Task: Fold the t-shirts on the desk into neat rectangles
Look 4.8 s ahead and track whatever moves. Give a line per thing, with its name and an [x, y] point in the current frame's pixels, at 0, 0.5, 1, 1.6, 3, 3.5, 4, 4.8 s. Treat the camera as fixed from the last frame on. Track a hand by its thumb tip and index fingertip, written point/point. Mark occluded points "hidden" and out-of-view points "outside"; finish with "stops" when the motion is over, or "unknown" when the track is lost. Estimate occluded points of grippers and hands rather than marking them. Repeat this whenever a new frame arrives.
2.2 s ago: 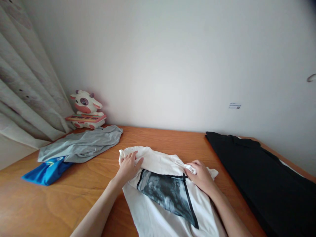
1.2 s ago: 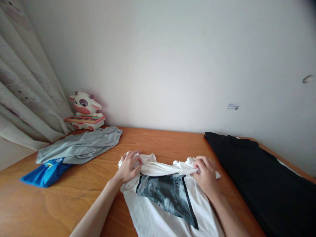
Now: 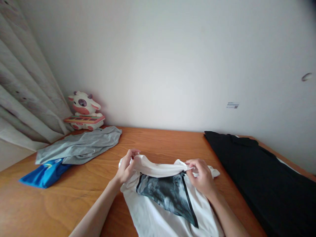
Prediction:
white t-shirt with dark print: [167, 194] [167, 195] [167, 195] [167, 195] [167, 183] stops
left hand: [137, 157]/[139, 153] [143, 162]/[140, 161] [138, 162]/[141, 160] [135, 155]/[135, 151] [144, 159]/[143, 156] [139, 167]/[144, 159] [137, 159]/[134, 154] [137, 160]/[134, 159]
right hand: [191, 167]/[190, 169] [187, 170]/[183, 170] [184, 170]/[180, 165] [191, 163]/[190, 160] [194, 161]/[194, 155] [199, 165]/[199, 170] [204, 162]/[203, 162] [201, 161]/[204, 159]

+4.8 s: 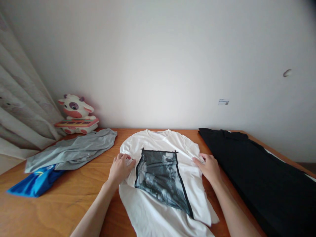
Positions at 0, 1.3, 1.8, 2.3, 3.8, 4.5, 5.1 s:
left hand: [133, 160]/[130, 160] [134, 160]/[131, 159] [134, 161]/[131, 160] [134, 160]/[132, 160] [122, 148]/[121, 150] [132, 165]/[135, 165] [133, 159]/[134, 157]
right hand: [195, 157]/[198, 155] [191, 158]/[190, 152] [190, 158]/[189, 152] [192, 158]/[191, 151] [199, 157]/[200, 152] [198, 159]/[200, 156] [199, 159]/[199, 156]

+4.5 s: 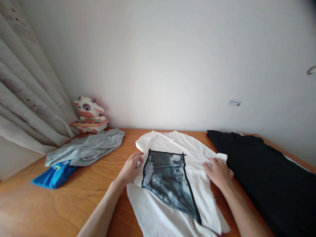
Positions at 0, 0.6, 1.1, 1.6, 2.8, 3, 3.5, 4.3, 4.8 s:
white t-shirt with dark print: [171, 183] [171, 184] [172, 184] [171, 184] [169, 183] [168, 180] [165, 175] [168, 174] [170, 177]
left hand: [139, 165]/[142, 165] [140, 159]/[141, 157] [150, 168]/[154, 164] unknown
right hand: [207, 163]/[208, 159] [207, 163]/[208, 159] [207, 163]/[208, 160] [207, 163]/[208, 160] [202, 162]/[209, 163] [194, 153]/[199, 151] [179, 146]/[186, 141] [182, 143]/[187, 140] [184, 146]/[186, 145]

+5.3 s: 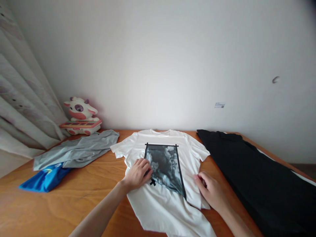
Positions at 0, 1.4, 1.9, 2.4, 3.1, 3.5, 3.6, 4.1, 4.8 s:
white t-shirt with dark print: [165, 176] [162, 170] [160, 169] [161, 169] [163, 169] [163, 167] [163, 169] [165, 171] [164, 175]
left hand: [152, 173]/[151, 173] [118, 203]/[126, 193] [128, 154]/[129, 158] [133, 179]/[132, 168] [136, 183]/[138, 166] [128, 172]/[132, 164] [120, 177]/[123, 169] [127, 159]/[126, 155] [93, 190]/[86, 201]
right hand: [193, 177]/[197, 184] [194, 205]/[198, 209] [201, 162]/[200, 164] [186, 186]/[183, 185] [193, 180]/[187, 171] [195, 175]/[192, 176] [200, 179]/[197, 181] [206, 168]/[201, 174] [224, 193]/[227, 201]

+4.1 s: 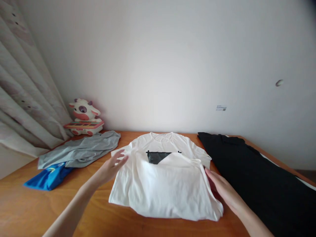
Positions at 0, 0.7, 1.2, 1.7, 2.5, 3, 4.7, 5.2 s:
white t-shirt with dark print: [163, 174] [162, 178] [160, 186] [159, 186] [158, 182] [157, 177] [155, 173] [160, 178]
left hand: [127, 161]/[126, 157] [93, 191]/[86, 202] [127, 174]/[126, 168] [138, 185]/[141, 166] [111, 160]/[107, 159] [108, 157]/[108, 156] [129, 170]/[133, 162] [118, 179]/[126, 170]
right hand: [205, 172]/[201, 179] [224, 199]/[227, 207] [197, 180]/[197, 175] unknown

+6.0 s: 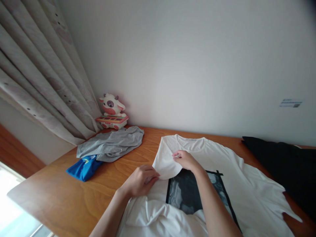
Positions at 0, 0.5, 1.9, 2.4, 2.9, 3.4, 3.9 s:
left hand: [157, 178]/[162, 180] [154, 171]/[160, 167] [176, 159]/[172, 150] [173, 157]/[172, 147] [171, 152]/[168, 145] [168, 149]/[168, 148] [168, 150]/[168, 146]
right hand: [174, 160]/[172, 158] [177, 161]/[174, 156] [179, 154]/[178, 152] [179, 153]/[178, 153] [179, 153]/[178, 154] [183, 148]/[182, 152] [184, 152]/[182, 155]

